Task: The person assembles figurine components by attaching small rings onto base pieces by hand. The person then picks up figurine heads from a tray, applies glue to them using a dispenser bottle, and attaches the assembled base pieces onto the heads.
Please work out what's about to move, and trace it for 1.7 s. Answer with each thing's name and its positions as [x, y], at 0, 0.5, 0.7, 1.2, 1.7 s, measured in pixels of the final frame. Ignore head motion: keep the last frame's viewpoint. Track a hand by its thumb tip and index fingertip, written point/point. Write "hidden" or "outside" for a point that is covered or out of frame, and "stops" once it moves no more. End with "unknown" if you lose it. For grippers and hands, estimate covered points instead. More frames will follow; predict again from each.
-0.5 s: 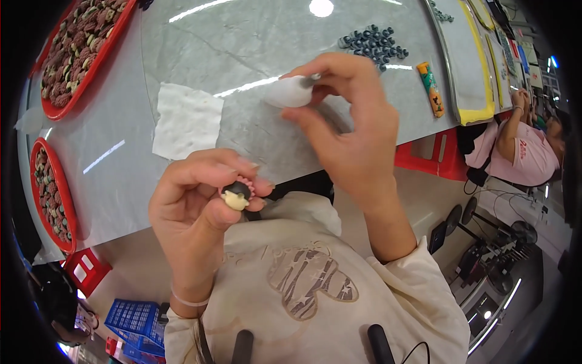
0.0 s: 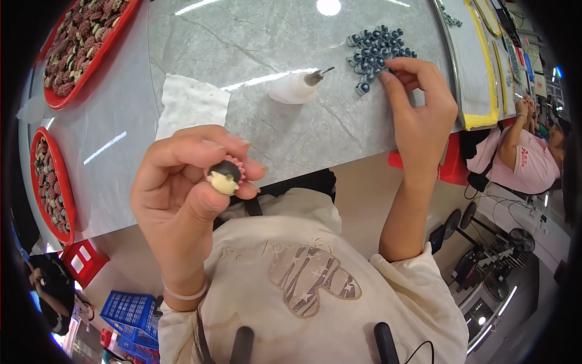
figurine head with pink bonnet: [225, 176] [256, 194] [261, 197] [262, 198] [268, 205]
small blue-gray figurine base: [385, 70] [394, 131] [332, 173] [291, 201] [278, 203]
left hand: [216, 197]/[211, 146] [251, 211]/[241, 150] [258, 217]/[247, 156] [261, 237]/[249, 171] [274, 229]/[248, 196]
right hand: [396, 77]/[398, 66] [410, 148]/[404, 115] [344, 200]/[345, 160] [293, 217]/[308, 190] [287, 204]/[296, 188]

